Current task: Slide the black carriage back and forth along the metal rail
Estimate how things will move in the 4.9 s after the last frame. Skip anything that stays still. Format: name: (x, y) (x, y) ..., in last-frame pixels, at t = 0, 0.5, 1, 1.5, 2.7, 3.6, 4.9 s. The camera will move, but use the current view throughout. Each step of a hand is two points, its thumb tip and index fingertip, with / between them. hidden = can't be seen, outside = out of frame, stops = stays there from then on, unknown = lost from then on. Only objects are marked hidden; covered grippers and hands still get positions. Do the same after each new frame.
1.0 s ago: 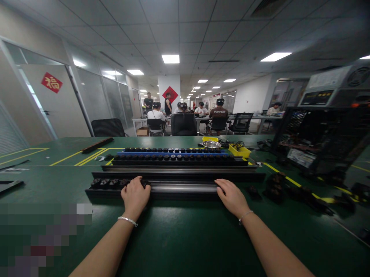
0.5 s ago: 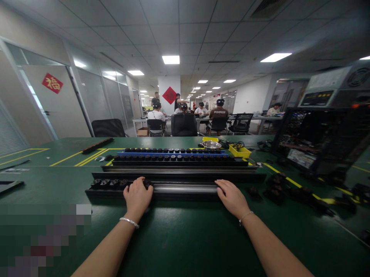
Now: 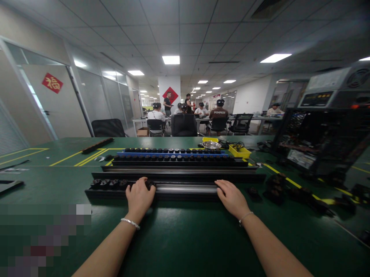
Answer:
black carriage block: (149, 185) (151, 184) (152, 185) (153, 186) (158, 186) (161, 186) (163, 186)
left hand: (151, 185)/(147, 179) (152, 186)/(149, 179) (154, 186)/(150, 179) (156, 186)/(152, 179) (160, 187)/(155, 181) (162, 188)/(157, 183) (164, 189)/(162, 183)

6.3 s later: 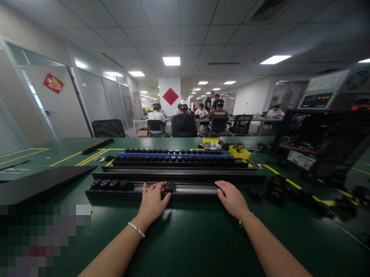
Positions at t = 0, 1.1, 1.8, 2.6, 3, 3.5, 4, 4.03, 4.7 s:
black carriage block: (169, 188) (177, 188) (182, 187) (185, 188) (187, 188) (187, 189) (191, 189) (191, 189) (196, 189)
left hand: (168, 193)/(167, 184) (172, 199)/(173, 188) (177, 205)/(178, 192) (181, 206)/(182, 192) (181, 205)/(184, 192) (183, 209)/(184, 191) (183, 209)/(185, 191) (183, 209)/(185, 191) (180, 204)/(182, 190)
right hand: (219, 189)/(214, 183) (219, 189)/(215, 183) (218, 189)/(214, 184) (199, 193)/(197, 185) (191, 197)/(188, 182) (191, 200)/(185, 187) (194, 199)/(188, 187) (194, 199)/(188, 187) (199, 198)/(192, 188)

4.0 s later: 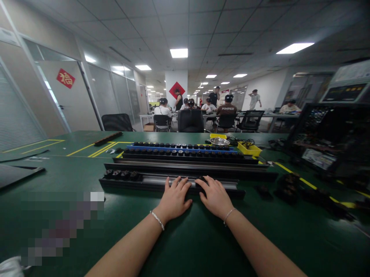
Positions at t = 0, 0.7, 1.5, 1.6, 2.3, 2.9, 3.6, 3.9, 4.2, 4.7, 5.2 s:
black carriage block: (199, 182) (204, 183) (210, 183) (210, 183) (214, 182) (217, 181) (225, 181) (227, 181) (229, 182) (235, 181) (241, 181)
right hand: (202, 193)/(196, 181) (207, 192)/(200, 182) (208, 189)/(206, 182) (207, 188)/(206, 182) (209, 185)/(207, 183) (217, 183)/(213, 178) (223, 184)/(222, 177) (226, 183)/(226, 178) (227, 183)/(226, 178) (233, 183)/(232, 178) (236, 183)/(237, 178)

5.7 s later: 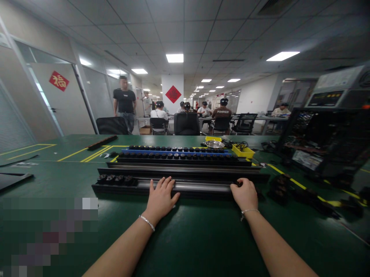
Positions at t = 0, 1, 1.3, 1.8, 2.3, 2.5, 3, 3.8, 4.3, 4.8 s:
black carriage block: (240, 184) (250, 192) (254, 194) stops
black carriage block: (129, 180) hidden hidden (135, 180) (137, 180) (137, 180) (138, 180) (143, 181) (145, 181) (148, 181)
left hand: (178, 193)/(176, 181) (137, 178)/(129, 169) (138, 180)/(132, 174) (139, 182)/(137, 173) (139, 182)/(138, 173) (139, 181)/(138, 174) (138, 181)/(133, 174) (145, 181)/(139, 173) (149, 181)/(143, 173) (151, 181)/(146, 173)
right hand: (236, 184)/(237, 181) (237, 182)/(236, 174) (216, 187)/(214, 180) (216, 186)/(214, 180) unknown

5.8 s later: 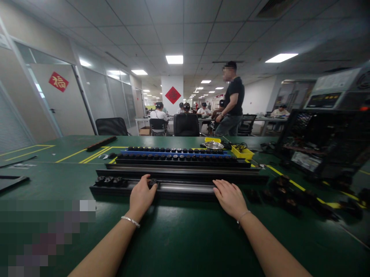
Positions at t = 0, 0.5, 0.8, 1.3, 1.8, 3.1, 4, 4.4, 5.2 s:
black carriage block: (152, 183) (154, 183) (156, 183) (160, 184) (164, 184) (167, 184) (171, 185) (172, 185) (176, 185)
left hand: (154, 183)/(150, 176) (155, 184)/(151, 176) (157, 185)/(154, 177) (160, 186)/(158, 179) (161, 188)/(161, 180) (164, 189)/(165, 185) (167, 191)/(168, 185) (169, 192)/(169, 185) (172, 197)/(172, 185)

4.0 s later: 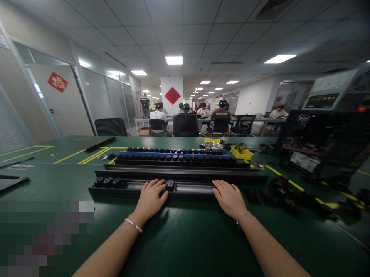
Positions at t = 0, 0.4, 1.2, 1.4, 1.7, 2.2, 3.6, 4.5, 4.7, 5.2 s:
black carriage block: (171, 185) (172, 185) (175, 185) (176, 186) (176, 186) (177, 186) (179, 185) (181, 186) stops
left hand: (167, 192)/(168, 186) (168, 193)/(169, 185) (171, 197)/(171, 185) (172, 198)/(172, 185) (173, 198)/(172, 185) (174, 199)/(172, 185) (175, 200)/(173, 186) (178, 203)/(178, 188) stops
right hand: (214, 189)/(212, 182) (214, 189)/(212, 182) (214, 188)/(212, 182) (214, 189)/(212, 182) (214, 189)/(212, 182) (214, 189)/(212, 182) (214, 189)/(212, 182) (214, 189)/(212, 182) (215, 189)/(212, 182) (200, 193)/(196, 186)

